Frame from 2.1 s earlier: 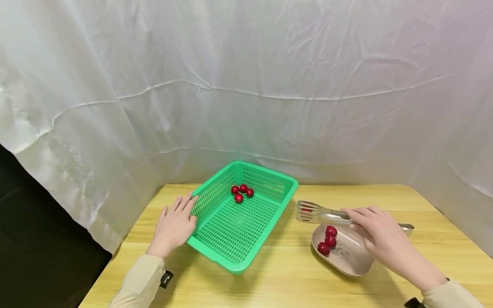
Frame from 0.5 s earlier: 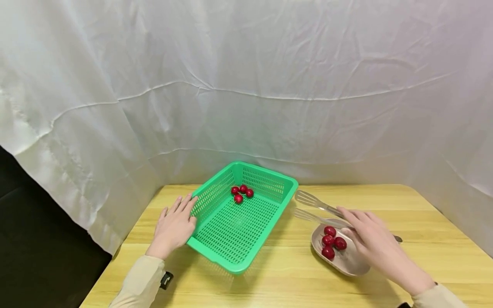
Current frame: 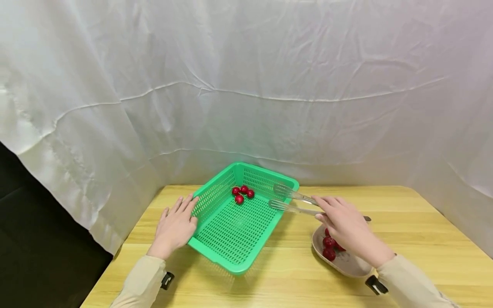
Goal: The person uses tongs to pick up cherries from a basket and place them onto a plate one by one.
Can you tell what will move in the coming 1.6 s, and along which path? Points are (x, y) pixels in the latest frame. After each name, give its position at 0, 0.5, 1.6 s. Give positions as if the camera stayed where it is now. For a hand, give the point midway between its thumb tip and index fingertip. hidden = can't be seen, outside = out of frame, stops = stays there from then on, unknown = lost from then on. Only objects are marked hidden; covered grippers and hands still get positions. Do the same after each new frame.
metal tongs: (317, 208) (297, 201) (266, 194)
right hand: (315, 206) (293, 198) (263, 192)

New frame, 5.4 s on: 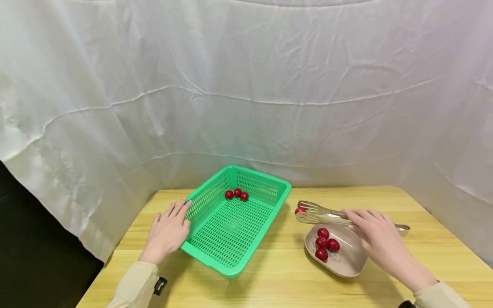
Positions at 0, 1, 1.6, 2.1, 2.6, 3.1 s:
metal tongs: (348, 220) (383, 241) (339, 215) (294, 197) (275, 193) (268, 192)
red cherry: (300, 211) (335, 238) (346, 246) hidden hidden hidden
right hand: (346, 219) (379, 238) (335, 213) (291, 195) (273, 191) (267, 191)

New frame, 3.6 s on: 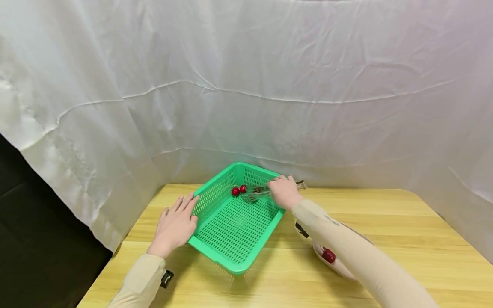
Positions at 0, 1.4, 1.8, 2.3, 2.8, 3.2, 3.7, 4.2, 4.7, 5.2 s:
metal tongs: hidden (283, 194) (300, 197) (333, 209) (357, 230) (373, 250) (381, 262) (373, 254) (350, 229) (316, 204)
red cherry: hidden (254, 194) (267, 194) (294, 204) (313, 222) (329, 239) (338, 248) (356, 259) stops

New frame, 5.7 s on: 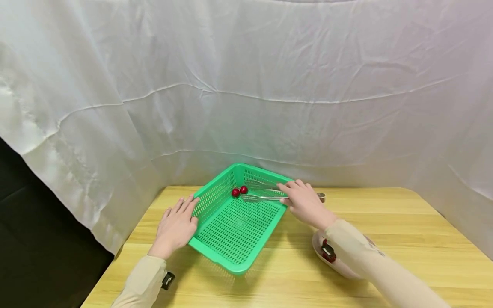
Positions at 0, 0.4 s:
metal tongs: (282, 194) (268, 193)
right hand: (280, 192) (267, 191)

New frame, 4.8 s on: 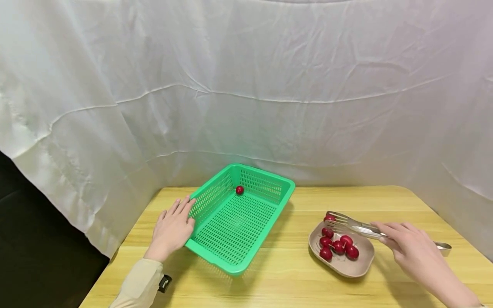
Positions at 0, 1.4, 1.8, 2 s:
metal tongs: (382, 234) (325, 206) (293, 193) (283, 190)
red cherry: (330, 220) (337, 237) hidden hidden
right hand: (377, 231) (321, 203) (291, 191) (283, 188)

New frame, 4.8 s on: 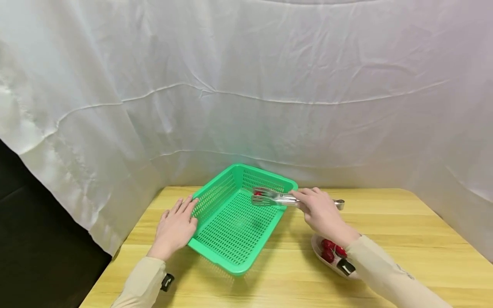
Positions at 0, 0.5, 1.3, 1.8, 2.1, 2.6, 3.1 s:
metal tongs: hidden (320, 207) (375, 238) (387, 262) (385, 261) (376, 241) (386, 232)
red cherry: hidden (278, 201) (322, 227) (330, 245) (330, 246) (350, 262) (350, 262)

